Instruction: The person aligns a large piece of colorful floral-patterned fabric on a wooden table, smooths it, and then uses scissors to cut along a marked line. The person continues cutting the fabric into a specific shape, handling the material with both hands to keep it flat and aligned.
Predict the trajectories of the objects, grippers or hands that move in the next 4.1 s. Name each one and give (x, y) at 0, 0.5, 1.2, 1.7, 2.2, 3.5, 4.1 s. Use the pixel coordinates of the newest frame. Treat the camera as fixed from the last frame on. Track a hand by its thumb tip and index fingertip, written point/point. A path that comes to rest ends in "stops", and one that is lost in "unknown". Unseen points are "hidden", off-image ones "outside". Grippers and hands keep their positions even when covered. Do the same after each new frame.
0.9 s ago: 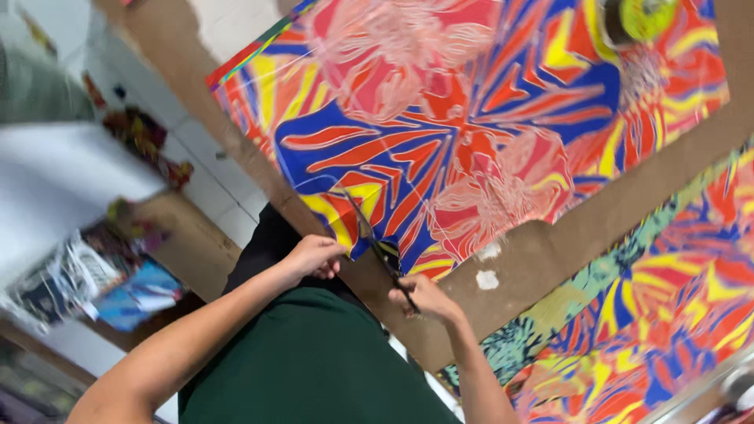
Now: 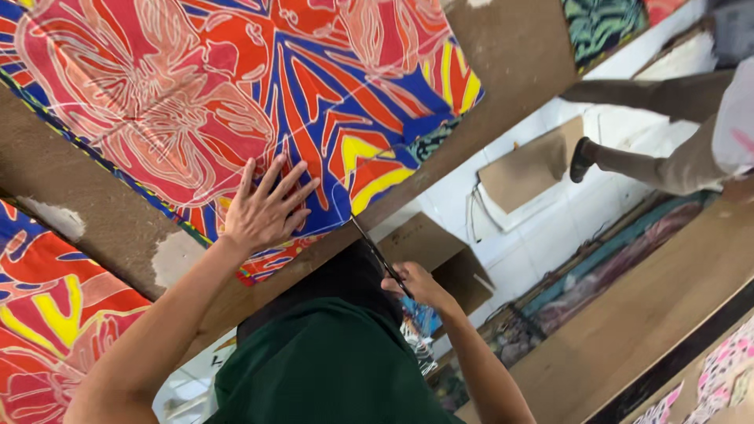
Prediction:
black-handled scissors: (379, 256) (363, 256) (356, 250) (343, 238) (318, 243) (361, 276) (417, 226)
small yellow-red fabric offcut: hidden hidden hidden (378, 160) (378, 160) (370, 161) (279, 340)
left hand: (307, 211)/(316, 177) (309, 221)/(316, 171) (311, 212)/(317, 163) (310, 210)/(316, 160) (304, 190)/(317, 157) (338, 202)/(352, 167) (275, 350)/(280, 340)
right hand: (382, 286)/(396, 287) (359, 280)/(376, 288) (349, 272)/(361, 286) (333, 261)/(342, 274) (300, 257)/(304, 274) (344, 303)/(349, 308) (413, 277)/(436, 271)

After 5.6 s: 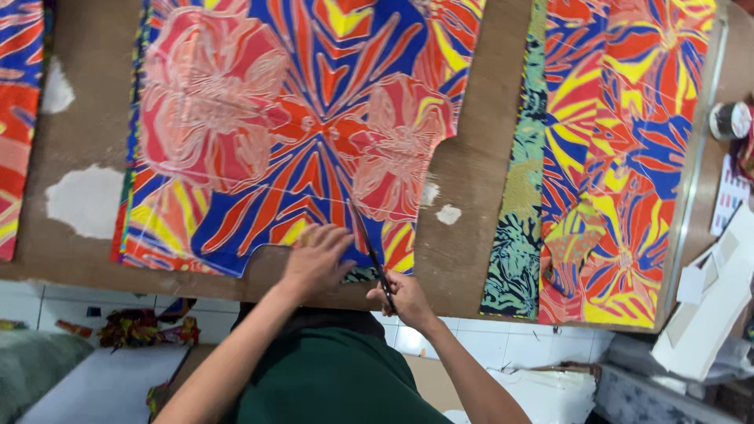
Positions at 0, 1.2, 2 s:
black-handled scissors: (376, 265) (492, 238) (492, 238)
large colorful floral fabric: (306, 124) (340, 131) (330, 143)
left hand: (346, 264)/(343, 236) (433, 268)/(427, 262) (434, 249)/(427, 256)
right hand: (371, 295)/(383, 295) (473, 263)/(477, 268) (448, 261)/(445, 255)

